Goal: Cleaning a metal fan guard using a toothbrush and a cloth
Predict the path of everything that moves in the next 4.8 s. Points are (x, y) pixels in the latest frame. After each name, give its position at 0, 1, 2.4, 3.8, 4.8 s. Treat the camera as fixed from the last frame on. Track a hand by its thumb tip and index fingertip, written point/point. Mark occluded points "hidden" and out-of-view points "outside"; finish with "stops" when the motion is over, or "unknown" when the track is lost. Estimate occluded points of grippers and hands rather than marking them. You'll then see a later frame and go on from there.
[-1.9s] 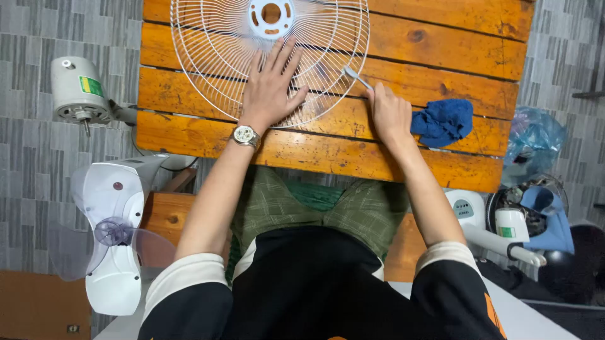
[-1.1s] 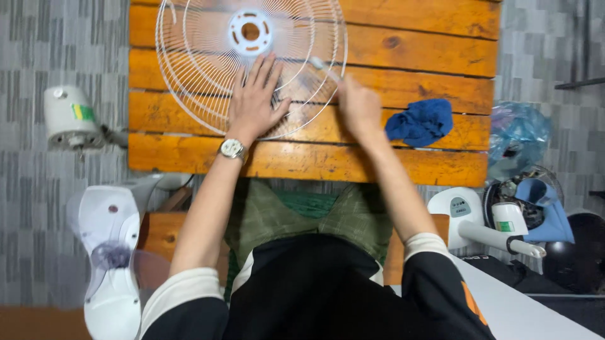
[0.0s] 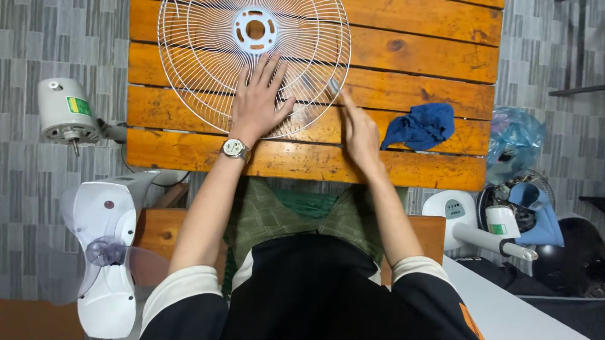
pink and white toothbrush: (340, 94) (335, 81) (334, 82) (325, 84) (333, 93)
right hand: (346, 112)/(344, 90) (336, 101)/(339, 78) (335, 106)/(338, 81) (323, 105)/(317, 77) (339, 116)/(336, 94)

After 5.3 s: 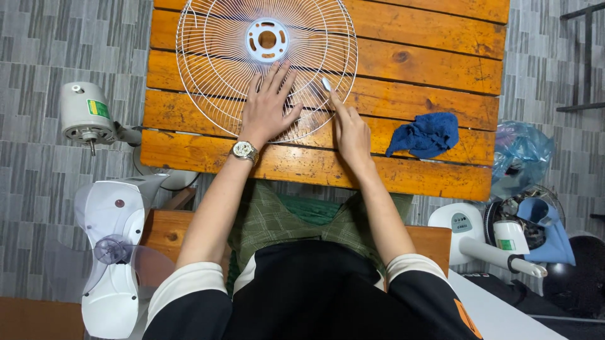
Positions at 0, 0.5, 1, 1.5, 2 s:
pink and white toothbrush: (331, 93) (330, 91) (328, 89) (337, 98) (345, 106)
right hand: (335, 112)/(334, 92) (336, 110)/(331, 90) (335, 109)/(330, 87) (343, 117)/(339, 99) (351, 125)/(348, 105)

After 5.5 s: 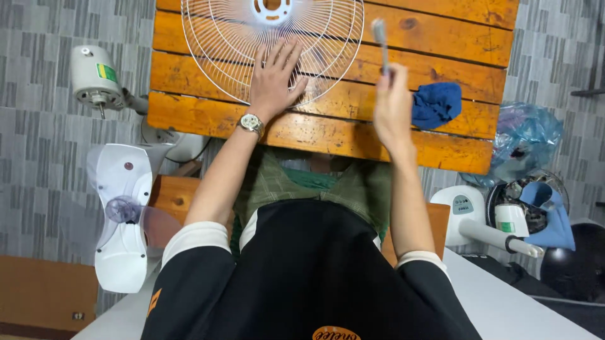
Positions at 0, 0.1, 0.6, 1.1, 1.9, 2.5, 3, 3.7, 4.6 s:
white wire fan guard: (272, 8) (272, 4) (271, 1) (270, 6) (273, 4) (272, 14) (284, 25) (295, 24) (295, 23)
pink and white toothbrush: (384, 55) (363, 57) (334, 37) (335, 36) (333, 59) (384, 8) stops
blue cloth: (436, 105) (436, 105) (436, 105) (436, 105) (436, 105) (436, 105) (435, 98) (390, 68) (388, 84)
left hand: (309, 77)/(302, 43) (310, 78)/(302, 43) (310, 80)/(303, 47) (309, 80)/(301, 47) (301, 79)/(297, 52) (275, 68)/(260, 42) (294, 87)/(273, 60) (305, 89)/(288, 64) (305, 89)/(289, 63)
right hand: (387, 79)/(385, 75) (367, 75)/(365, 74) (353, 81)/(346, 56) (359, 78)/(353, 59) (347, 102)/(342, 86) (411, 77)/(412, 62) (408, 116)/(409, 108) (402, 46)/(403, 39) (354, 91)/(356, 68)

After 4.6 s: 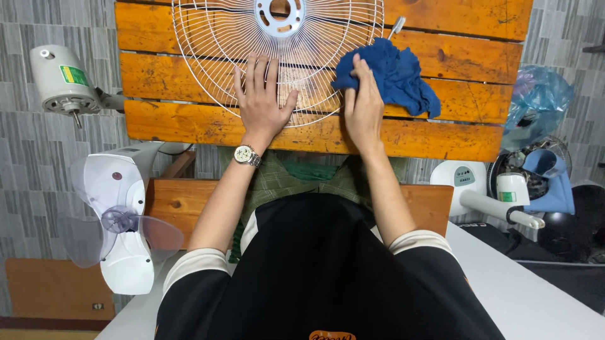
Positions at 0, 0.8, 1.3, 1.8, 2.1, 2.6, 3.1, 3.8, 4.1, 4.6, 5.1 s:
white wire fan guard: (279, 11) (280, 12) (281, 11) (280, 12) (280, 12) (281, 13) (281, 12) (281, 10) (281, 12) (283, 14) (314, 28)
blue cloth: (389, 77) (385, 83) (400, 71) (449, 80) (403, 96) (399, 90) (410, 69) (362, 75) (332, 113) (369, 111) (439, 99)
left hand: (297, 88)/(276, 60) (297, 89)/(277, 60) (297, 90)/(277, 61) (296, 90)/(277, 61) (297, 90)/(276, 61) (297, 90)/(277, 62) (297, 89)/(276, 60) (296, 89)/(277, 60) (295, 90)/(277, 62) (296, 92)/(280, 64) (331, 102)/(316, 76)
right hand: (352, 88)/(353, 62) (332, 108)/(335, 82) (425, 58)/(422, 39) (484, 50)/(509, 36) (437, 74)/(434, 68) (363, 112)/(410, 70) (412, 68)/(434, 58) (359, 94)/(351, 71) (340, 111)/(337, 96) (389, 94)/(386, 89) (469, 83)/(479, 70)

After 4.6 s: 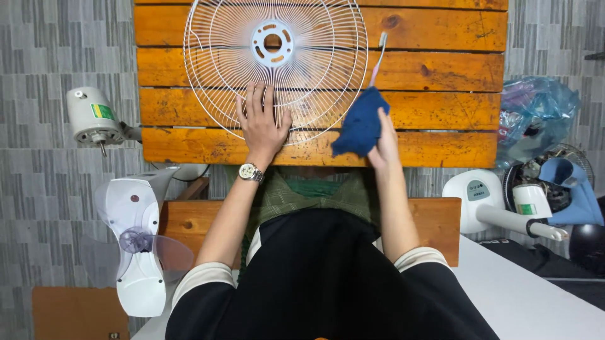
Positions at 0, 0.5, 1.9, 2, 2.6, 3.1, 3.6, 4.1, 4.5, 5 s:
white wire fan guard: (272, 43) (300, 53) (292, 56) (291, 56) (292, 57) (290, 54) (290, 56) (292, 61) (291, 65) (289, 68)
blue cloth: (362, 124) (423, 106) (372, 59) (369, 77) (354, 92) (369, 43) (358, 109) (332, 157) (360, 161) (372, 167)
left hand: (289, 110)/(273, 86) (322, 116)/(306, 94) (304, 132)/(293, 101) (303, 133)/(294, 102) (303, 135)/(295, 103) (303, 132)/(293, 102) (301, 134)/(295, 102) (296, 137)/(295, 109) (311, 159)/(302, 111) (298, 164)/(305, 118)
right hand: (379, 107)/(377, 103) (450, 89)/(457, 77) (370, 80)/(356, 49) (365, 96)/(349, 72) (366, 99)/(349, 81) (375, 60)/(363, 35) (351, 124)/(335, 107) (337, 157)/(332, 142) (380, 151)/(379, 142) (384, 164)/(388, 152)

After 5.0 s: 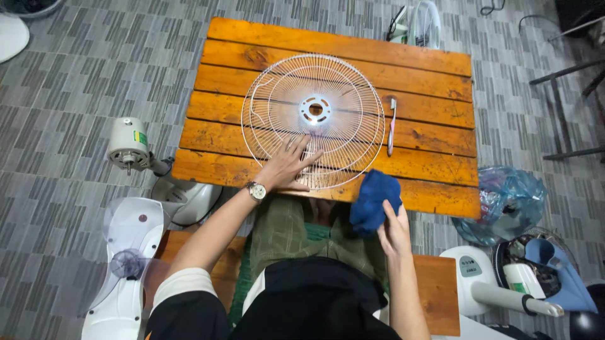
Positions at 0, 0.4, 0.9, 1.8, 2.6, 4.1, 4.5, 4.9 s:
white wire fan guard: (315, 111) (315, 109) (314, 99) (316, 89) (319, 94) (315, 93) (316, 89) (316, 86)
blue cloth: (375, 201) (391, 207) (395, 215) (397, 208) (388, 209) (368, 199) (404, 124) (376, 112)
left hand: (311, 192)/(322, 151) (314, 189)/(325, 151) (342, 172)/(340, 130) (338, 145)/(340, 123) (339, 149)/(341, 127) (338, 148)/(339, 124) stops
right hand: (386, 198)/(388, 190) (409, 198)/(395, 192) (431, 208)/(397, 188) (424, 210)/(398, 189) (410, 210)/(398, 195) (399, 186)/(381, 175) (415, 115)/(425, 106) (362, 114)/(364, 98)

